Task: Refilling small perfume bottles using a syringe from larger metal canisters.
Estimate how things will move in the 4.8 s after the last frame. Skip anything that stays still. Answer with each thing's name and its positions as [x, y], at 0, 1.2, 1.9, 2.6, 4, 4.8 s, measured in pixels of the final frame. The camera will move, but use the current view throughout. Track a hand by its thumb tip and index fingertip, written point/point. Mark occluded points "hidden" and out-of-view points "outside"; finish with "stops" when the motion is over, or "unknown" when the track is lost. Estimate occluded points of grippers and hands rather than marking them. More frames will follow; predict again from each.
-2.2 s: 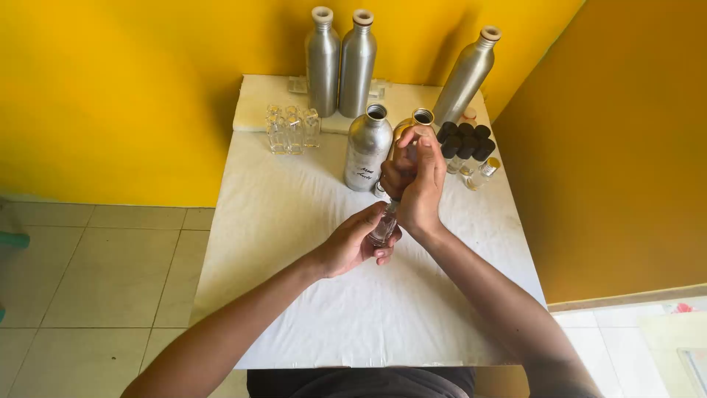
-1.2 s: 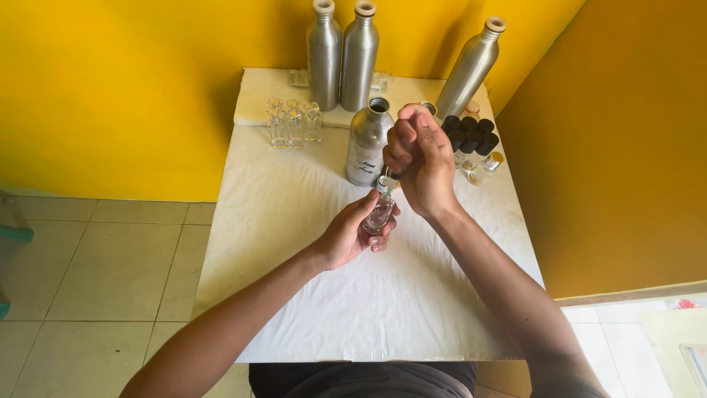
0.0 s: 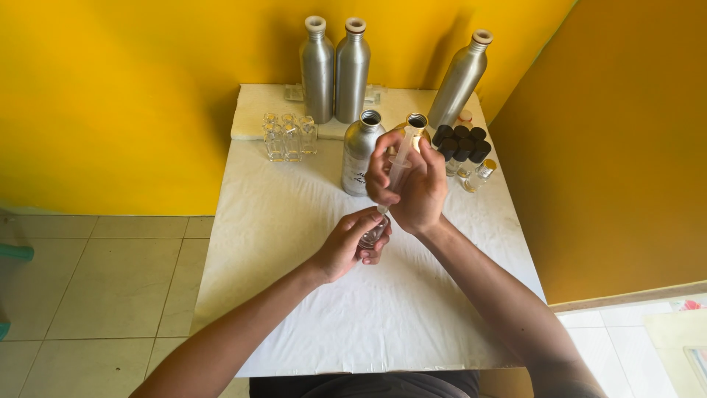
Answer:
clear plastic syringe: [398, 168] [411, 172] [403, 153] [407, 158] [401, 148] [425, 101]
left hand: [379, 214]/[386, 230] [380, 216]/[383, 236] [369, 204]/[389, 209] [374, 211]/[396, 221] [366, 203]/[388, 214] [364, 205]/[379, 216]
right hand: [430, 138]/[383, 151] [428, 139]/[416, 177] [419, 136]/[397, 116] [427, 129]/[402, 129] [424, 118]/[396, 101] [438, 79]/[415, 77]

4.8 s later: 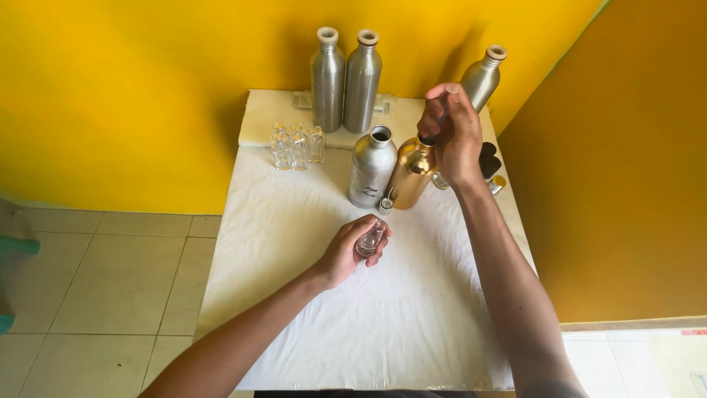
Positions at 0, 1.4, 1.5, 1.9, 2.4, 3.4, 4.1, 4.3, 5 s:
clear plastic syringe: [439, 117] [444, 113] [444, 114] [445, 115] [451, 110] [547, 86] [445, 167] stops
left hand: [371, 220]/[386, 230] [376, 224]/[389, 242] [377, 224]/[389, 241] [378, 225]/[390, 243] [372, 218]/[392, 245] [380, 224]/[392, 243] [379, 224]/[390, 240] [381, 225]/[390, 240] [382, 227]/[389, 223]
right hand: [454, 96]/[430, 93] [461, 88]/[439, 94] [461, 89]/[439, 93] [462, 92]/[440, 94] [468, 89]/[449, 90] [544, 82]/[582, 36] [503, 140]/[454, 183] [482, 138]/[446, 183] [481, 138]/[460, 175]

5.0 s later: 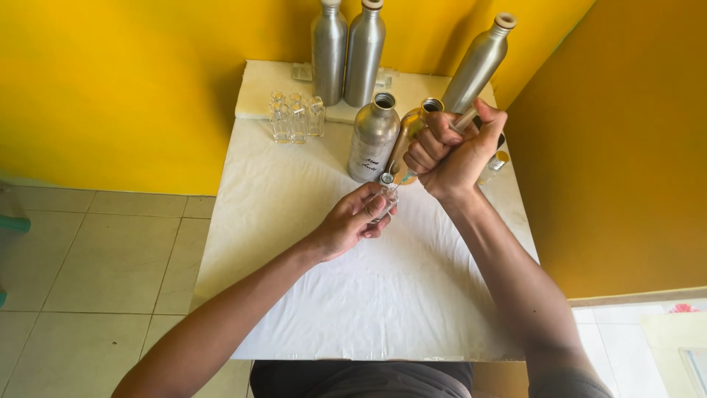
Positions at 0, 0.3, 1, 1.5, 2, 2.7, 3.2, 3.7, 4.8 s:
clear plastic syringe: [447, 134] [443, 135] [413, 126] [410, 140] [418, 132] [431, 142] [435, 134] [406, 134] [457, 73]
small clear glass perfume bottle: [382, 206] [381, 204] [379, 199] [382, 203] [385, 205] [378, 215] [380, 205] [381, 203] [369, 198]
left hand: [383, 198]/[390, 195] [375, 189]/[394, 198] [372, 185]/[393, 194] [373, 188]/[393, 198] [379, 189]/[395, 198] [384, 198]/[390, 207] [390, 205]/[390, 189] [372, 188]/[393, 198] [368, 185]/[382, 195]
right hand: [485, 101]/[463, 141] [477, 105]/[459, 141] [427, 110]/[407, 81] [424, 111]/[398, 106] [438, 102]/[415, 100] [460, 105]/[440, 147] [459, 108]/[449, 137] [423, 114]/[405, 112] [473, 53]/[453, 52]

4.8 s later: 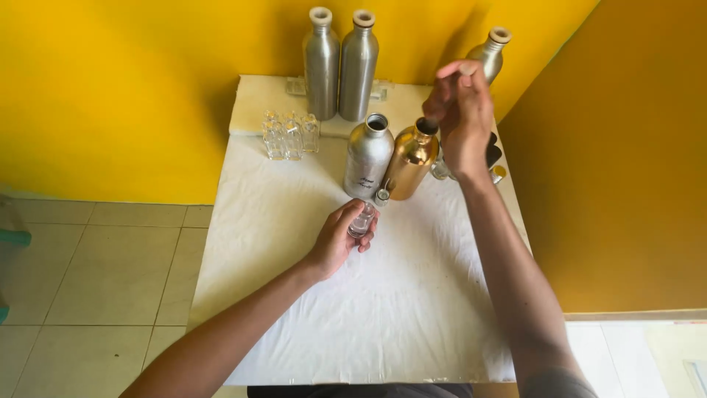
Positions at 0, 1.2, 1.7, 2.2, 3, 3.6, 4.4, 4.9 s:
clear plastic syringe: [449, 97] [437, 106] [435, 103] [438, 105] [460, 86] [431, 134] [415, 156] [421, 156]
small clear glass perfume bottle: [361, 220] [362, 228] [362, 227] [362, 228] [362, 228] [359, 230] [364, 238] [364, 238]
left hand: [361, 206]/[375, 216] [362, 210]/[376, 228] [362, 209]/[376, 227] [362, 210]/[378, 228] [364, 209]/[378, 228] [362, 211]/[372, 229] [371, 217]/[379, 236] [370, 217]/[380, 235]
right hand: [464, 77]/[444, 75] [453, 81]/[428, 83] [452, 77]/[425, 78] [454, 81]/[432, 83] [455, 97]/[450, 63] [461, 112]/[421, 140] [443, 122]/[425, 169] [446, 128]/[432, 167]

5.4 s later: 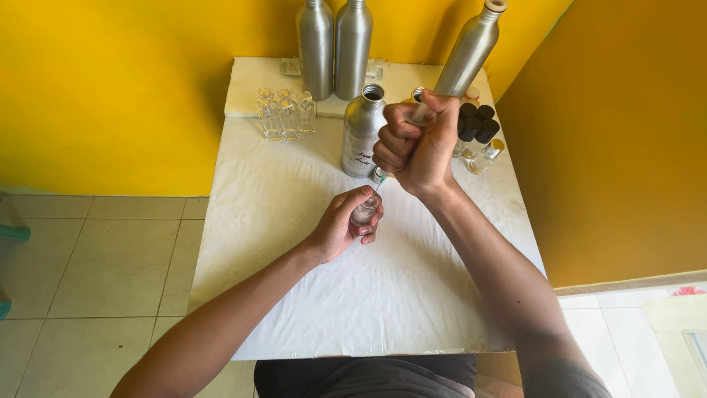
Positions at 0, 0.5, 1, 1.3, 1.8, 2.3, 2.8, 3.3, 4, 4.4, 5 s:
clear plastic syringe: [412, 125] [380, 122] [439, 75] [489, 28] [438, 73] [437, 69] [437, 64] [440, 64] [448, 58] [502, 41] [439, 115]
small clear glass perfume bottle: [365, 210] [359, 194] [363, 194] [365, 200] [363, 199] [362, 200] [361, 201] [359, 200] [362, 202] [365, 205] [376, 216]
left hand: [369, 189]/[380, 207] [343, 165]/[369, 185] [356, 181]/[371, 188] [358, 181]/[377, 198] [355, 177]/[376, 197] [361, 181]/[373, 200] [360, 183]/[371, 198] [360, 184]/[369, 196] [362, 185]/[371, 199] [366, 186]/[372, 205] [383, 201]/[383, 217]
right hand: [431, 95]/[421, 134] [390, 110]/[367, 83] [473, 41]/[454, 20] outside [452, 52]/[430, 60] [452, 43]/[429, 53] [454, 40]/[430, 46] [457, 38]/[438, 48] [464, 36]/[446, 46] [497, 32]/[515, 9] [493, 89]/[444, 133]

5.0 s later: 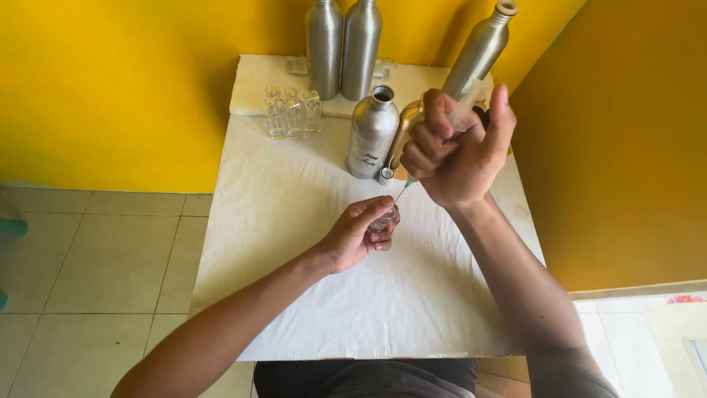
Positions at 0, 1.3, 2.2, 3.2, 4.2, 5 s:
clear plastic syringe: [452, 119] [441, 146] [411, 154] [407, 200] outside [386, 45]
left hand: [389, 204]/[389, 220] [391, 210]/[401, 229] [403, 233]/[402, 218] [392, 198]/[409, 183] outside [391, 5]/[414, 21]
right hand: [509, 93]/[456, 137] [470, 113]/[456, 151] [415, 178]/[396, 147] [395, 200]/[403, 194] [380, 234]/[373, 210] [375, 236]/[369, 217]

